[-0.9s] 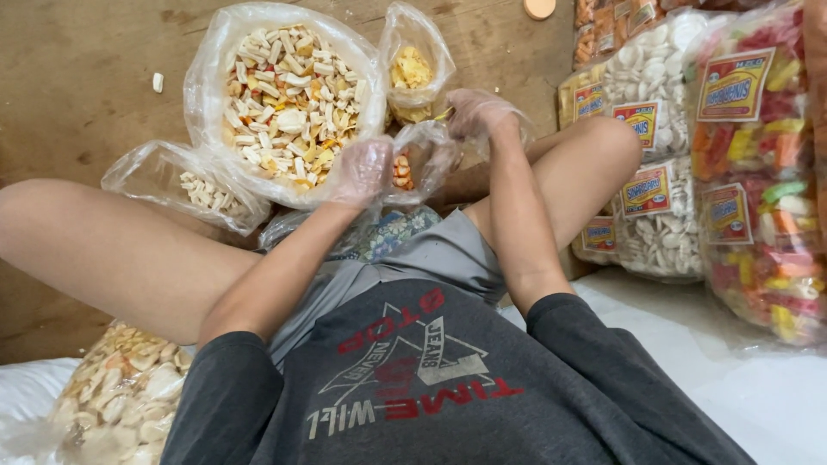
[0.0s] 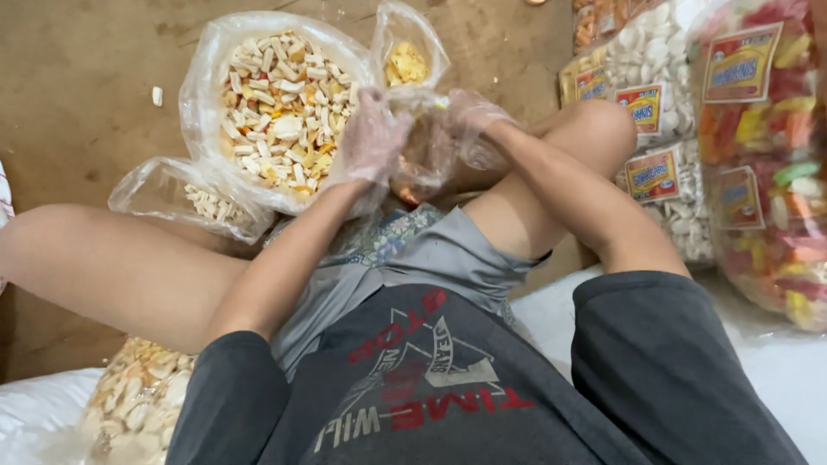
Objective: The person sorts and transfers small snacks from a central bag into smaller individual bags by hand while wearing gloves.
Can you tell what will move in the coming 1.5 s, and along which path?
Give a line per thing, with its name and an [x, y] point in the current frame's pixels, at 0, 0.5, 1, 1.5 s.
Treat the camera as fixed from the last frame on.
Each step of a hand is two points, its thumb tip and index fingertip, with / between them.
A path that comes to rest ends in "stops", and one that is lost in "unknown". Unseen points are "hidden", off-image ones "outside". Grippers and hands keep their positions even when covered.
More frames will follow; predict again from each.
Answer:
small clear plastic bag of orange snacks: [419, 150] [412, 158] [408, 177] [403, 177]
left hand: [409, 123]/[386, 108] [394, 125]/[390, 111] [362, 200]/[363, 190] [296, 177]/[289, 153]
right hand: [434, 127]/[449, 122] [426, 144]/[452, 130] [421, 158]/[440, 129] [408, 130]/[437, 147]

